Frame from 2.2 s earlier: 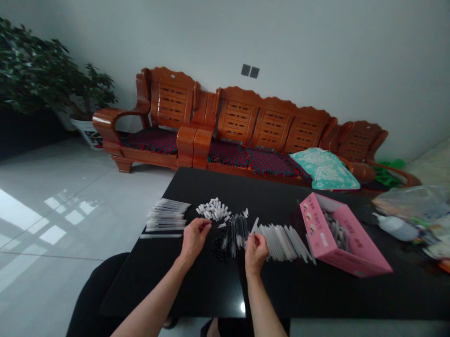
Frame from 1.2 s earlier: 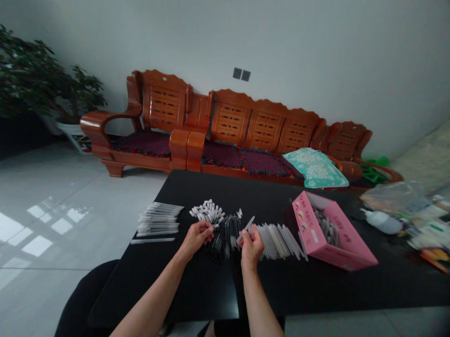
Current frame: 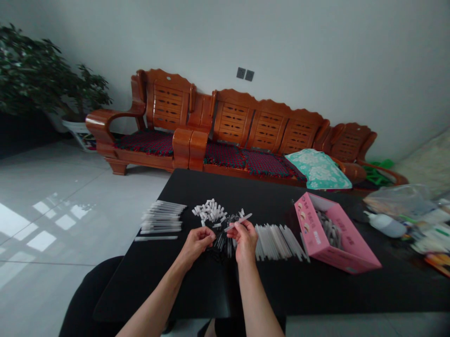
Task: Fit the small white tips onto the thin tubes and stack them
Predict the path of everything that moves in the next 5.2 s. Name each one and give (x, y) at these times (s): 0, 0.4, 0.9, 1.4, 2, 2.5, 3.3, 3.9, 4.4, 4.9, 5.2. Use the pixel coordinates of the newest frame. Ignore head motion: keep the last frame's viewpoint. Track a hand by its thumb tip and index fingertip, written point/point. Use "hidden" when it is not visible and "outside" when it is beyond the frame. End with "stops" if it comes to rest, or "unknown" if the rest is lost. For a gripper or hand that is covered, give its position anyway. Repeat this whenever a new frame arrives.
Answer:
translucent pen tube: (238, 222) (217, 231) (239, 231) (238, 231) (239, 231) (239, 232) (238, 224) stops
left hand: (217, 235)/(215, 240) (196, 216)/(208, 211) (201, 229)/(203, 227) (204, 222)/(204, 220) (201, 226)/(205, 221) (210, 226)/(213, 225) (219, 232)/(219, 230) (219, 233)/(220, 232) (220, 233)/(220, 233) stops
right hand: (237, 222)/(241, 221) (214, 232)/(217, 232) (239, 229)/(240, 229) (237, 231)/(238, 230) (239, 230)/(240, 231) (238, 230)/(239, 231) (236, 224)/(238, 224) stops

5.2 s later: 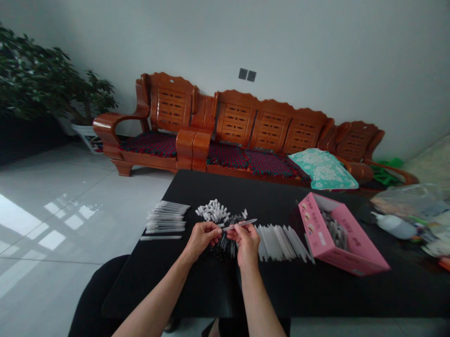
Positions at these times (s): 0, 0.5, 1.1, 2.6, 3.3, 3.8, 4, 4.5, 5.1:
left hand: (224, 230)/(221, 234) (221, 226)/(221, 235) (223, 228)/(220, 236) (219, 227)/(219, 237) (222, 230)/(219, 231) (223, 230)/(220, 233) (223, 231)/(220, 238) (223, 234)/(220, 237) (203, 227)/(205, 225)

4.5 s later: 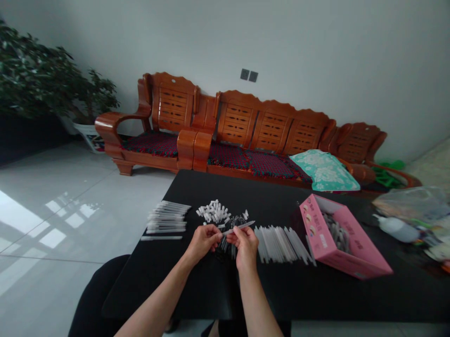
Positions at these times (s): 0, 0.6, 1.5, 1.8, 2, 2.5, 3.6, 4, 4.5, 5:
translucent pen tube: (238, 227) (249, 229) (233, 236) (231, 238) (223, 235) (218, 238) (232, 234) (234, 236) (219, 236) (219, 236)
left hand: (224, 235)/(221, 238) (204, 228)/(206, 226) (198, 248)/(201, 246) (207, 237)/(206, 238) (208, 226)/(208, 225) (207, 224)/(209, 222) (208, 223)/(205, 223) (208, 226)/(206, 225) (206, 218)/(206, 218) (213, 221)/(213, 219)
right hand: (236, 226)/(238, 228) (247, 228)/(247, 230) (233, 234)/(231, 235) (231, 236)/(227, 235) (225, 238)/(220, 238) (221, 242)/(216, 243) (233, 234)/(229, 234) (233, 233)/(230, 235) (221, 240)/(217, 240) unknown

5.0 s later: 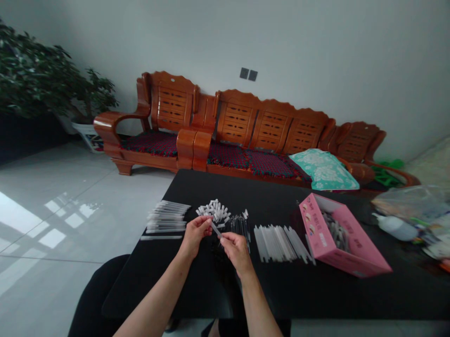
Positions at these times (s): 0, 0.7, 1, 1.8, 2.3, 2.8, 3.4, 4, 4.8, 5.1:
translucent pen tube: (219, 235) (220, 233) (220, 233) (183, 217) (166, 209) hidden hidden hidden hidden hidden
translucent pen tube: hidden hidden hidden hidden hidden (261, 238) (225, 235) (213, 238) (241, 235) (242, 232)

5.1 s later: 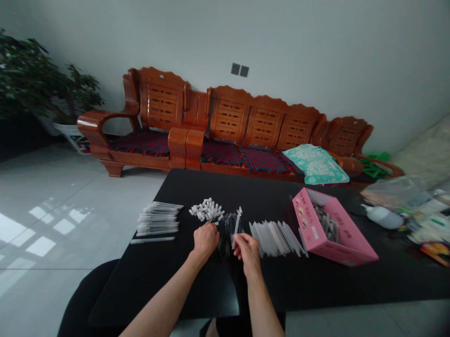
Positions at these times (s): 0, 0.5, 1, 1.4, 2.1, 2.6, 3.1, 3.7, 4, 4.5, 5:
translucent pen tube: (236, 229) (246, 225) (252, 218) (252, 218) (249, 220) (235, 223) (226, 231) (226, 232) (226, 232) (236, 233) (235, 233)
left hand: (217, 232)/(215, 234) (215, 236)/(215, 240) (212, 244)/(212, 246) (213, 244)/(213, 246) (211, 242)/(210, 243) (217, 238)/(216, 237) (217, 241)/(217, 236) (220, 243)/(221, 241) (219, 242)/(220, 239) (205, 228)/(206, 227) (207, 232)/(211, 230)
right hand: (235, 234)/(234, 241) (244, 227)/(244, 227) (247, 219)/(248, 219) (248, 219)/(248, 219) (245, 221)/(246, 222) (232, 225)/(232, 227) (225, 230)/(226, 232) (226, 232)/(224, 234) (225, 232)/(224, 234) (236, 232)/(234, 231) (236, 235)/(233, 233)

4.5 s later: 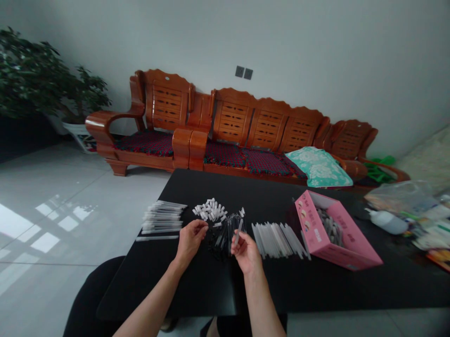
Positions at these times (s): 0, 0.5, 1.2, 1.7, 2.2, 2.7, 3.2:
left hand: (208, 227)/(209, 227) (210, 232)/(213, 230) (215, 233)/(216, 235) (215, 234)/(216, 235) (217, 232)/(217, 233) stops
right hand: (239, 232)/(237, 231) (239, 235)/(235, 234) (236, 230)/(236, 230) (232, 228)/(235, 228) (231, 226)/(234, 226) stops

